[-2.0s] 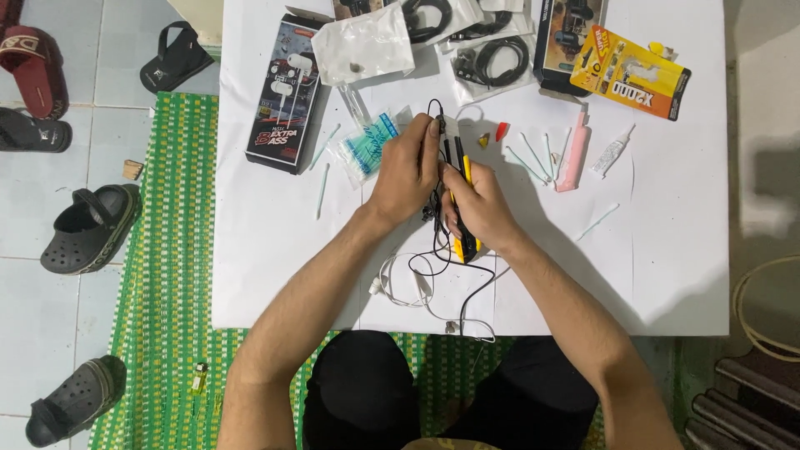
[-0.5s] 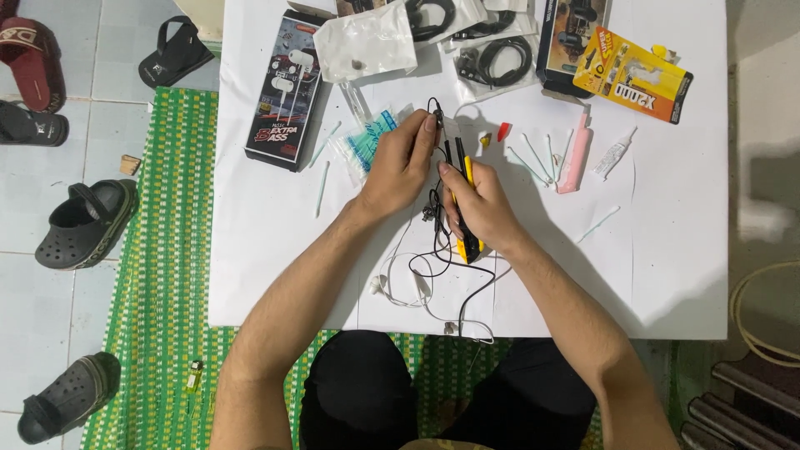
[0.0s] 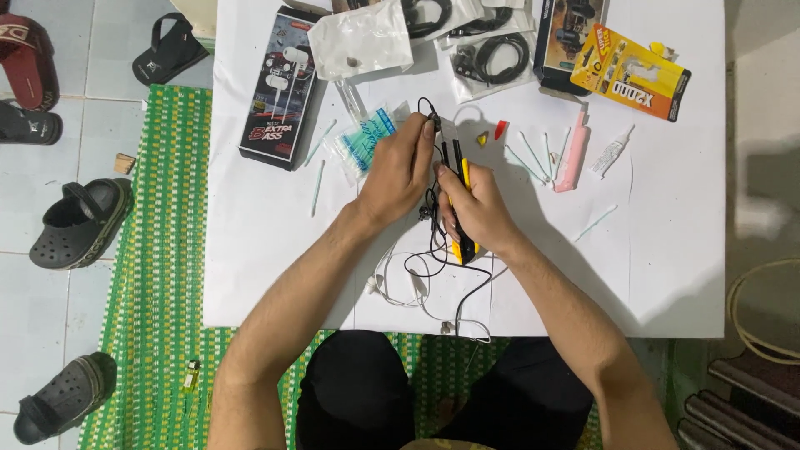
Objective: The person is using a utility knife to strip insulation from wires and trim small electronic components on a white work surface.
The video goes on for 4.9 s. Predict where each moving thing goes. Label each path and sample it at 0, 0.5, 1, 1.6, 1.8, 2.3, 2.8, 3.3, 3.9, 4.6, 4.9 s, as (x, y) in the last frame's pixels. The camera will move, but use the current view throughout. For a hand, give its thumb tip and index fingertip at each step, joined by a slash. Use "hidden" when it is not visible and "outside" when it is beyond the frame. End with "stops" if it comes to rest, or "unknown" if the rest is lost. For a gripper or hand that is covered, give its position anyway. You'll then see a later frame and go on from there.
yellow and black utility knife: (459, 196) (460, 198) (460, 199) (465, 198) (464, 199) (465, 198) (465, 199) (487, 179) (487, 177) (467, 193) (465, 193)
left hand: (427, 125)/(436, 144) (433, 135)/(432, 145) (434, 134)/(438, 149) (436, 139)/(435, 147) (436, 131)/(435, 149) (431, 131)/(442, 162) (431, 129)/(443, 159) (438, 134)/(445, 160) (449, 148)/(448, 171) (428, 125)/(439, 155) (427, 124)/(439, 153)
right hand: (441, 163)/(446, 201) (439, 166)/(448, 211) (440, 165)/(450, 212) (444, 168)/(458, 219) (444, 168)/(455, 215) (443, 169)/(458, 223) (443, 168)/(458, 218) (473, 144)/(469, 170) (469, 146)/(465, 164) (444, 167)/(450, 198) (444, 169)/(450, 198)

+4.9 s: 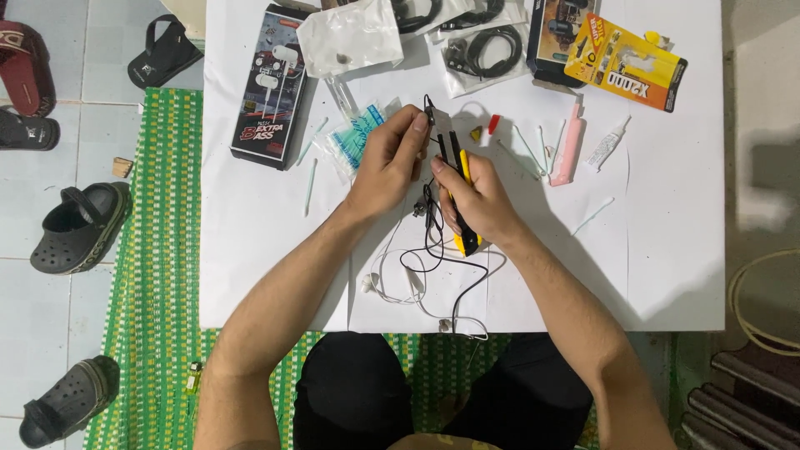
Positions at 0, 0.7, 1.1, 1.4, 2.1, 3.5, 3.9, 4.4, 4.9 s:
right hand: (437, 163)/(443, 192) (437, 163)/(442, 205) (436, 165)/(447, 214) (437, 169)/(451, 219) (438, 166)/(447, 208) (438, 171)/(444, 199) (436, 171)/(444, 198) (438, 171)/(444, 201) (439, 167)/(451, 213)

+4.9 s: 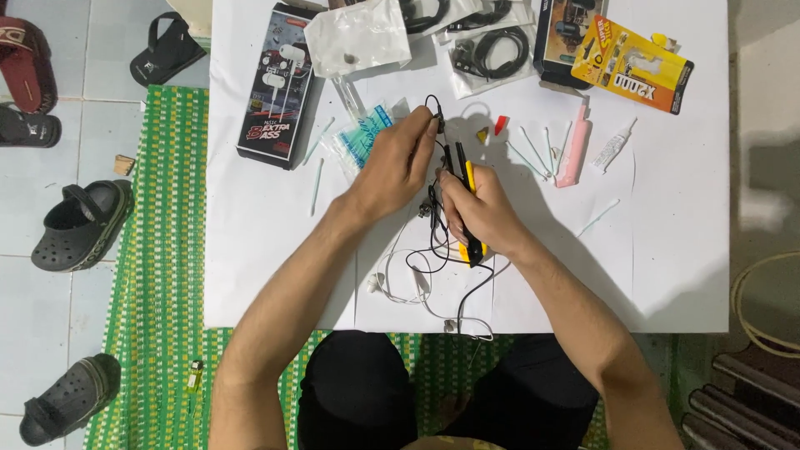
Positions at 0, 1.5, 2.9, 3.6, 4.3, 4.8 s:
left hand: (433, 124)/(439, 143) (432, 134)/(435, 154) (431, 134)/(437, 161) (423, 132)/(440, 153) stops

